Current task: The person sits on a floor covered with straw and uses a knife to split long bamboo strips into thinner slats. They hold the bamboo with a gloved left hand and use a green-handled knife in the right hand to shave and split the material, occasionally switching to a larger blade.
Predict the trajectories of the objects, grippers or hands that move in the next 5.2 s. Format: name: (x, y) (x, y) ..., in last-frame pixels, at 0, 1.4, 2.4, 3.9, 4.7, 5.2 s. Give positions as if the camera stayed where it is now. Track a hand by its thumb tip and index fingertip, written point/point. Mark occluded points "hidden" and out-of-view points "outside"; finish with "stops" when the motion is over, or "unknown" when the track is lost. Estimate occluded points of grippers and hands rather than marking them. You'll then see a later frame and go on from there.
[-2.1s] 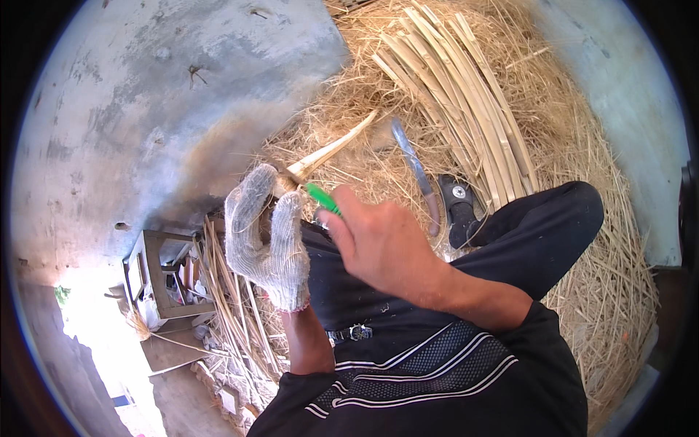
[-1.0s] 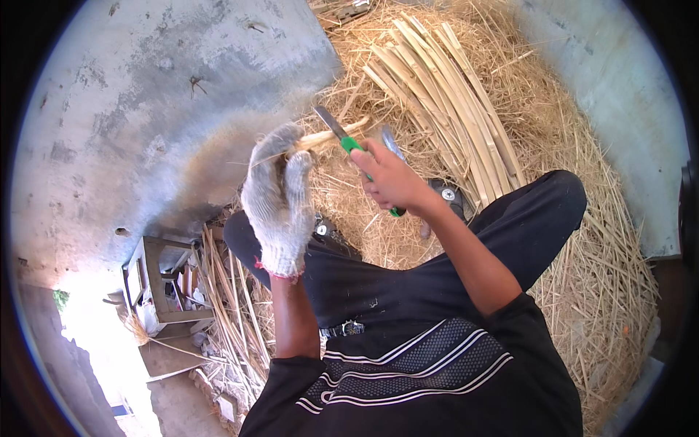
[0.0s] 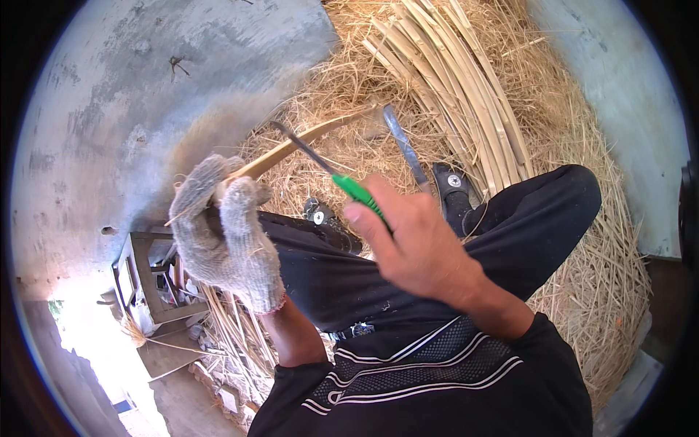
bamboo strip: (295, 143) (268, 182) (237, 184) (233, 268) stops
green-handled knife: (343, 182) (304, 168) (340, 171) (278, 252) (280, 285) (291, 251)
left hand: (231, 179)/(206, 167) (112, 302)/(99, 264) (122, 262)/(109, 247) (189, 345)/(151, 320) (201, 334)/(170, 321) (185, 334)/(161, 321)
right hand: (349, 209)/(359, 204) (306, 202)/(321, 194) (349, 186)/(363, 192) (293, 306)/(313, 293) (296, 305)/(313, 290) (299, 286)/(326, 275)

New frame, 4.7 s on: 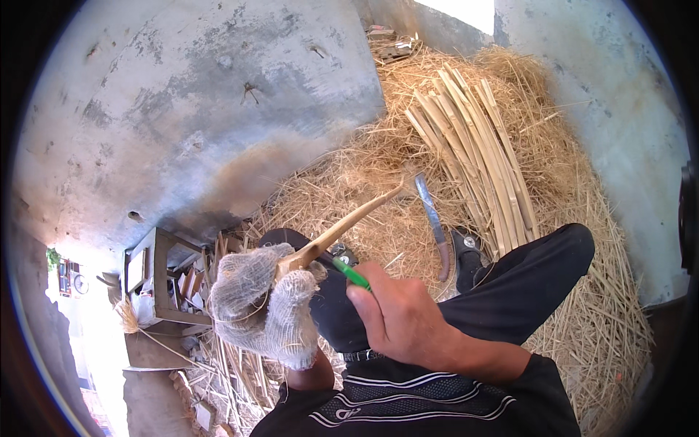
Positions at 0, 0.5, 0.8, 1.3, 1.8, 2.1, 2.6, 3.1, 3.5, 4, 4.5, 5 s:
bamboo strip: (339, 228) (333, 232) (345, 232) (353, 222) (349, 217) (355, 211) (368, 199) (337, 209) (364, 192) (330, 212) (331, 213) (322, 219)
green-handled knife: (342, 267) (353, 246) (382, 234) (347, 226) (366, 209) (391, 199) (390, 202) (389, 205) (390, 184) (365, 207) (443, 233) (319, 260)
left hand: (293, 267)/(258, 259) (274, 268)/(246, 260) (280, 274)/(249, 265) (274, 268)/(244, 254) (273, 242)/(248, 236) (271, 230)/(248, 220) (273, 237)/(255, 211) (251, 242)/(232, 222) (303, 218)/(293, 202) (228, 244)/(199, 225) (203, 235)/(202, 212) (196, 262)/(191, 236)
right hand: (353, 281)/(364, 276) (354, 272)/(373, 271) (377, 254)/(394, 255) (366, 240)/(377, 239) (374, 227)/(387, 229) (390, 204)/(401, 210) (449, 225)/(455, 222) (381, 219)/(391, 216) (383, 198)/(391, 201) (374, 218)/(381, 215) (437, 233)/(441, 235) (335, 278)/(349, 268)

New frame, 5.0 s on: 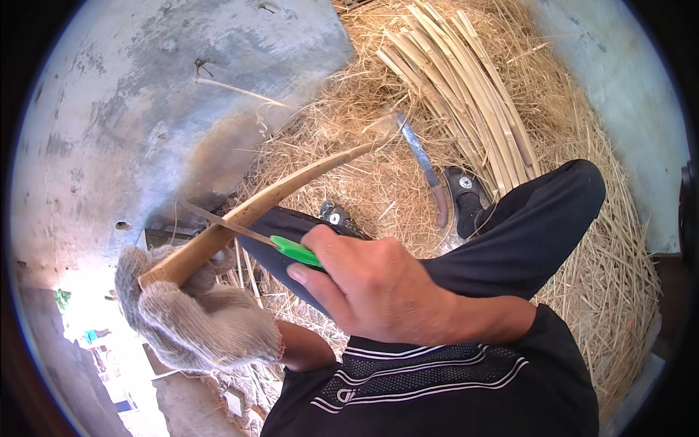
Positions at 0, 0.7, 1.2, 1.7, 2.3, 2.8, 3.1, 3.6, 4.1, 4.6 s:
bamboo strip: (273, 194) (270, 202) (287, 192) (270, 197) (280, 224) (287, 230) (294, 225) (297, 235) (287, 224) (311, 225)
green-handled knife: (281, 245) (308, 189) (412, 179) (360, 254) (287, 274) (338, 214) (350, 210) (340, 211) (368, 187) (394, 164)
left hand: (135, 289)/(137, 253) (145, 279)/(144, 251) (150, 285)/(148, 247) (137, 295)/(137, 248) (205, 301)/(173, 261) (195, 327)/(175, 261) (196, 316)/(166, 263) (193, 318)/(164, 270) (185, 301)/(156, 262) (199, 295)/(171, 249)
right hand: (302, 264)/(321, 246) (331, 201)/(348, 195) (404, 185)/(413, 185) (376, 279)/(395, 270) (317, 300)/(341, 288) (347, 246)/(366, 241) (348, 241)/(370, 236) (340, 244)/(364, 236) (358, 217)/(377, 216) (397, 175)/(407, 174)

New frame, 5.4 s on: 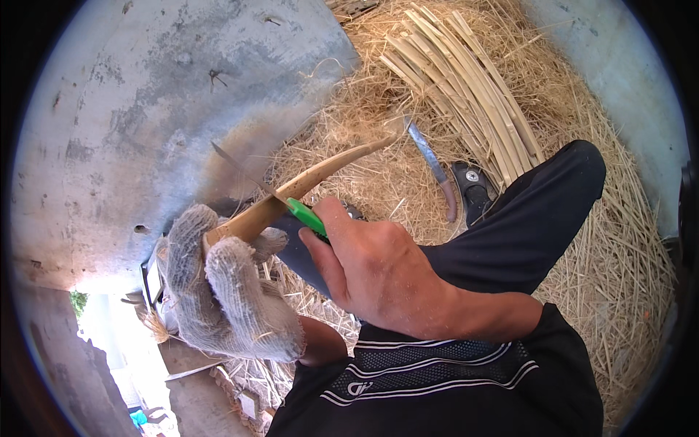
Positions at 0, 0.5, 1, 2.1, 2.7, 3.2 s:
bamboo strip: (304, 181) (302, 189) (314, 205) (318, 186) (322, 186) (323, 220)
green-handled knife: (296, 208) (322, 198) (347, 212) (360, 199) (347, 199) (346, 213)
left hand: (207, 242)/(190, 219) (224, 251)/(194, 231) (267, 251)/(230, 215) (240, 247)/(213, 214) (240, 266)/(206, 220) (289, 270)/(258, 234)
right hand: (315, 234)/(333, 221) (329, 230)/(346, 217) (349, 247)/(366, 236) (358, 222)/(368, 212) (352, 228)/(368, 220) (351, 235)/(366, 225)

